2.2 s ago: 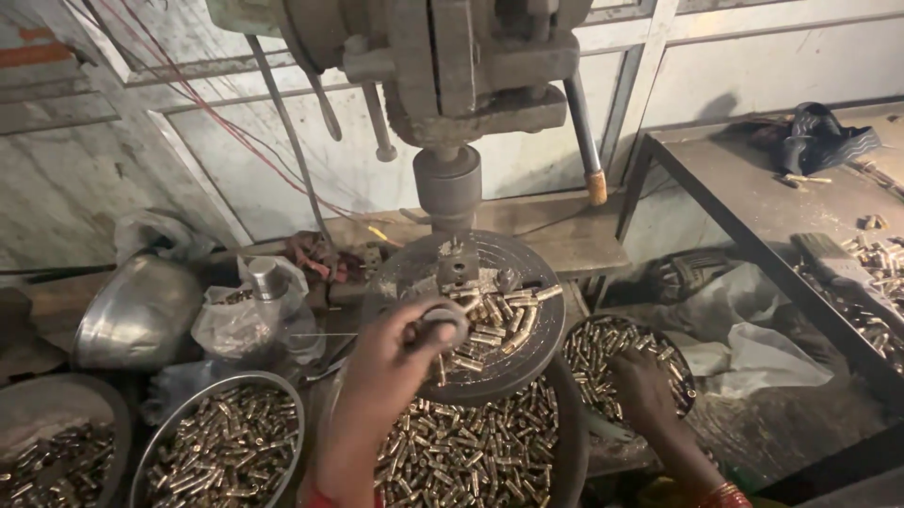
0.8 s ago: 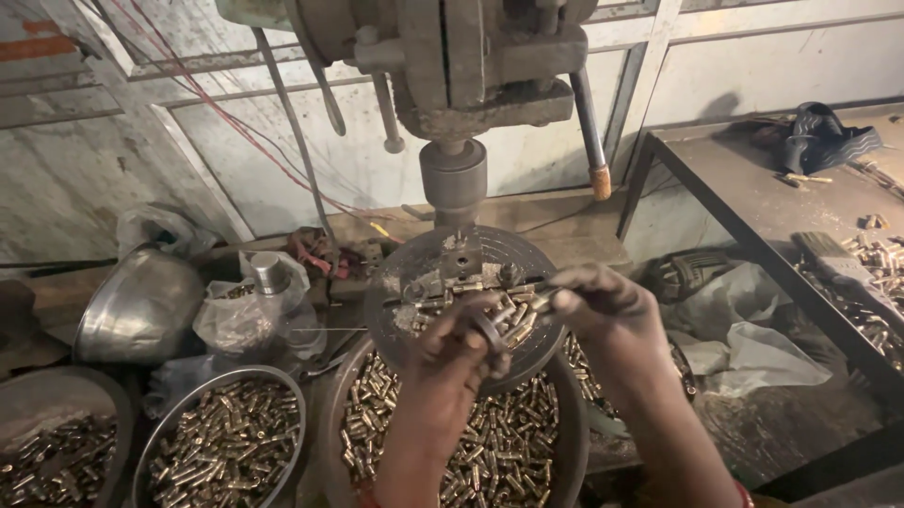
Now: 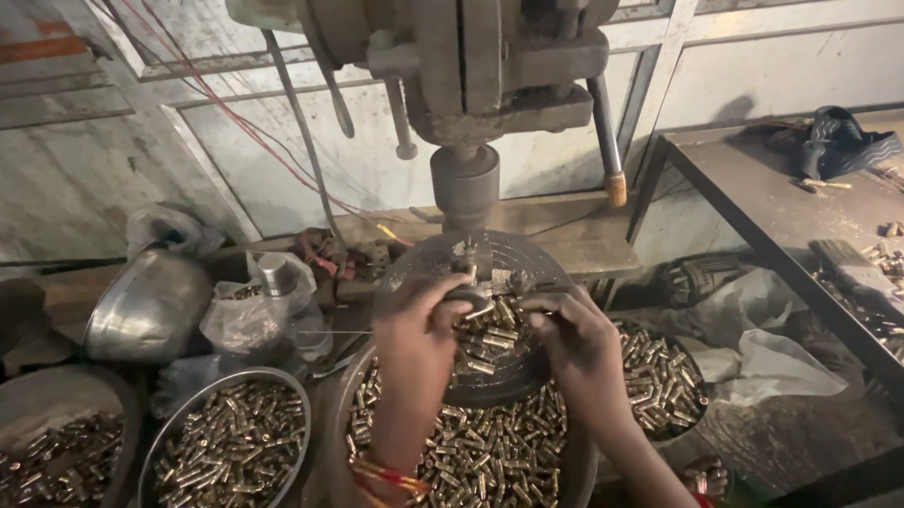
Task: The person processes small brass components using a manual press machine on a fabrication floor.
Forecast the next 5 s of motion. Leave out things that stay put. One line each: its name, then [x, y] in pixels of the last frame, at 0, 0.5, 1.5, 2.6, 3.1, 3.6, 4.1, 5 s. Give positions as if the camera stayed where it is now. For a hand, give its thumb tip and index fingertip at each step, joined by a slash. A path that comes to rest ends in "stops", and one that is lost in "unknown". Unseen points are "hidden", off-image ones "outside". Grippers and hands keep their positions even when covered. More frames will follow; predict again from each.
round metal holder jig: [468, 301] [482, 290] [486, 271] [456, 313] [473, 324] [462, 296] [479, 276] [489, 284]
press lever with orange tip: [606, 140] [606, 140] [606, 140] [606, 140] [606, 140] [606, 140] [606, 140] [615, 81]
small brass pin: hidden hidden hidden hidden [501, 305] [475, 270] [477, 256] [486, 262]
left hand: [448, 301]/[465, 275] [485, 290]/[451, 224] [493, 275]/[485, 248] [474, 318]/[473, 306] [471, 328]/[481, 297] [465, 300]/[464, 274] [482, 282]/[448, 212] [498, 284]/[439, 227]
right hand: [532, 319]/[526, 302] [609, 199]/[645, 161] [613, 242]/[612, 220] [624, 324]/[623, 315] [521, 303]/[518, 290] [540, 298]/[527, 284] [549, 286]/[558, 274] [587, 115]/[612, 68]

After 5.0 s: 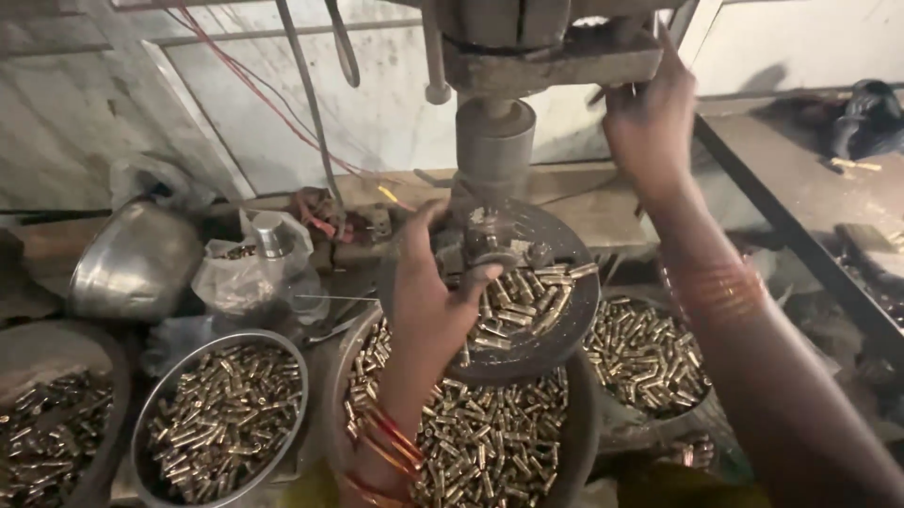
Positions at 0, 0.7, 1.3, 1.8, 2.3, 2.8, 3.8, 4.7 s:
round metal holder jig: [493, 267] [425, 273] [518, 313] [484, 284] [482, 273] [478, 261] [474, 256] [439, 286]
press lever with orange tip: [658, 35] [651, 93] stops
small brass pin: hidden hidden [577, 279] [572, 284] [521, 259] [478, 239] hidden hidden
left hand: [503, 267]/[440, 201] [431, 280]/[434, 263] [521, 325]/[527, 291] [491, 296]/[492, 259] [467, 286]/[483, 254] [478, 264]/[446, 189] [486, 257]/[477, 232] [446, 291]/[448, 263]
right hand: [611, 80]/[645, 24] [622, 351]/[622, 344] [599, 286]/[601, 271] [565, 295]/[560, 269] [561, 314]/[545, 305] [647, 168]/[690, 141] [623, 300]/[617, 285] [597, 337]/[597, 329]

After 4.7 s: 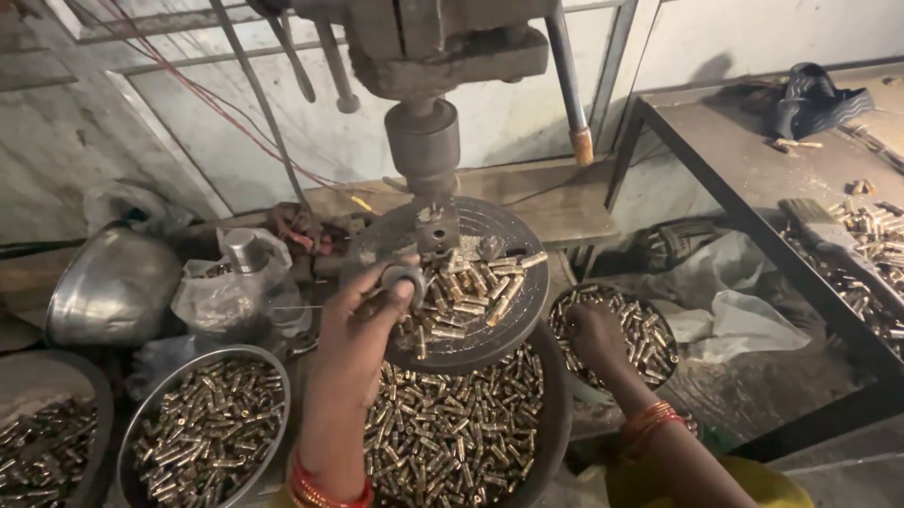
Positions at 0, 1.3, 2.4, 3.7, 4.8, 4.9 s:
round metal holder jig: [403, 284] [421, 290] [458, 320] [452, 262] [442, 253] [446, 248]
small brass pin: hidden [608, 272] [483, 305] [449, 240] hidden hidden
left hand: [409, 287]/[411, 262] [422, 300]/[428, 265] [457, 323]/[467, 297] [454, 258]/[405, 192] [458, 250]/[449, 228] [462, 250]/[451, 230]
right hand: [572, 327]/[571, 319] [596, 283]/[604, 259] [497, 302]/[489, 287] [558, 57]/[569, 37] [578, 316]/[579, 306] [578, 318]/[578, 306]

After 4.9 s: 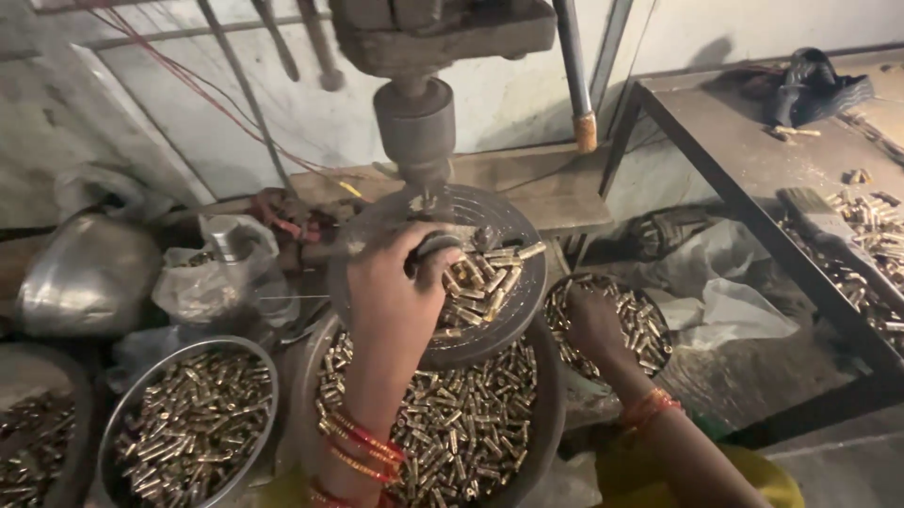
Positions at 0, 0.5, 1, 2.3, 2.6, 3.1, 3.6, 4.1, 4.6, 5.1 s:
round metal holder jig: [438, 247] [435, 295] [436, 296] [452, 270] [442, 251] [432, 259] [438, 295] [454, 287] [443, 261] [441, 247]
press lever with orange tip: [575, 76] [575, 76] [575, 76] outside [577, 42] [577, 69] [577, 69] [577, 69] [577, 69] [574, 18]
small brass pin: hidden [506, 270] [463, 296] [447, 249] hidden hidden hidden hidden hidden hidden
small brass pin: hidden hidden hidden hidden hidden hidden [553, 260] [489, 272] [460, 246] [437, 224]
left hand: [455, 249]/[443, 227] [431, 296]/[443, 270] [423, 295]/[456, 293] [456, 267]/[402, 197] [451, 250]/[389, 194] [458, 262]/[447, 239] [434, 298]/[442, 270] [443, 286]/[462, 269] [426, 269]/[425, 227] [445, 249]/[398, 173]
right hand: [572, 312]/[572, 300] [524, 272]/[519, 257] [486, 286]/[462, 271] [545, 27]/outside [534, 92]/[561, 44] [582, 321]/[576, 317] [569, 268]/[563, 255] [507, 284]/[492, 254] [508, 292]/[485, 274] [546, 55]/outside

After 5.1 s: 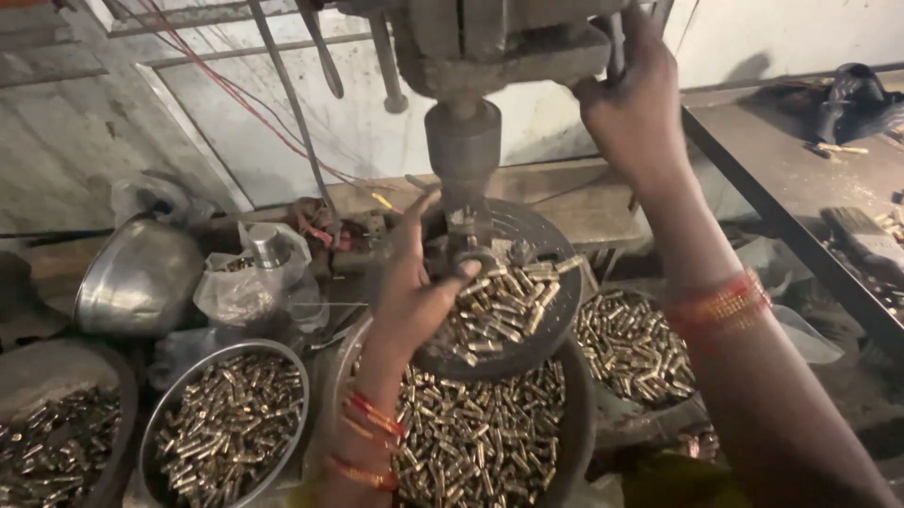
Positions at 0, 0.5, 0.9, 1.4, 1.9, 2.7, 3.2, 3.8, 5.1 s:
round metal holder jig: [475, 264] [475, 278] [461, 301] [416, 309] [411, 307] [366, 317] hidden hidden [498, 437]
press lever with orange tip: [616, 45] [615, 77] [614, 105] stops
handful of brass pins: [501, 306] [501, 306] [501, 306] [470, 326] [452, 320] [389, 321] hidden hidden hidden
left hand: [479, 266]/[435, 191] [479, 279]/[424, 222] [481, 305]/[476, 279] [424, 300]/[413, 287] [412, 305]/[406, 290] [362, 312]/[368, 303] [359, 352]/[335, 321] [379, 372]/[379, 358] [495, 442]/[499, 415]
right hand: [585, 79]/[609, 14] [580, 70]/[609, 25] [573, 253]/[567, 228] [515, 299]/[503, 271] [490, 296]/[477, 267] [416, 329]/[395, 291] [320, 389]/[297, 338] [582, 338]/[561, 323] [547, 416]/[540, 404]

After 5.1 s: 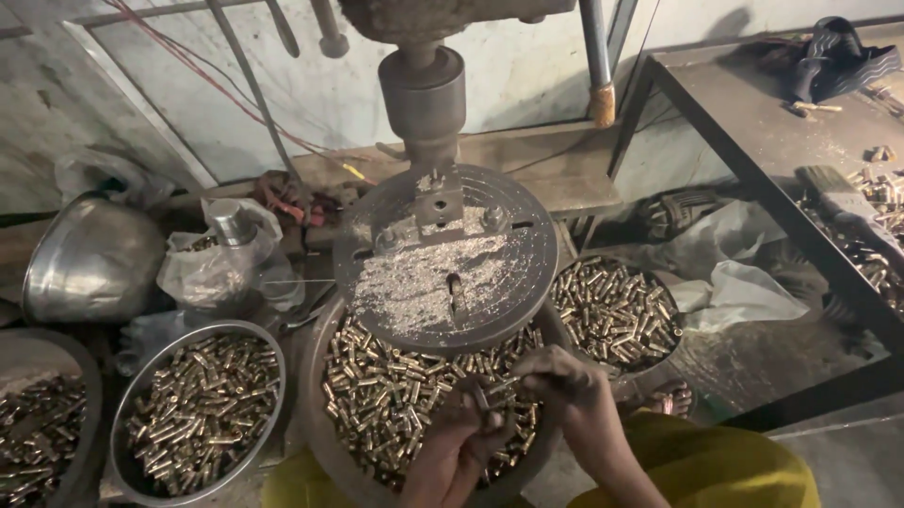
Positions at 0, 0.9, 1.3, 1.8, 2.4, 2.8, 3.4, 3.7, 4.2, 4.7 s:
round metal holder jig: [480, 406] [471, 309] [441, 232] [436, 225] [444, 232] [444, 232] [422, 272] [444, 276] [446, 270] [440, 238]
press lever with orange tip: [596, 59] [596, 59] [596, 59] [596, 59] [630, 9] [592, 42] stops
small brass pin: [504, 385] [487, 279] [462, 244] [434, 204] hidden hidden hidden hidden hidden hidden
small brass pin: hidden hidden hidden hidden hidden hidden [553, 255] [481, 265] [469, 246] hidden
left hand: [477, 412]/[480, 385] [469, 324]/[474, 298] [430, 252]/[446, 220] [443, 229]/[399, 163] [442, 236]/[394, 173] [455, 236]/[449, 210] [417, 269]/[428, 245] [441, 283]/[458, 259] [451, 277]/[451, 251] [425, 252]/[430, 215]
right hand: [528, 383]/[520, 371] [542, 368]/[530, 349] [543, 407]/[500, 377] [560, 102]/[617, 54] [548, 36]/outside [581, 316]/[587, 316] [564, 258]/[559, 239] [506, 262]/[494, 247] [501, 261]/[489, 240] [511, 269]/[493, 254]

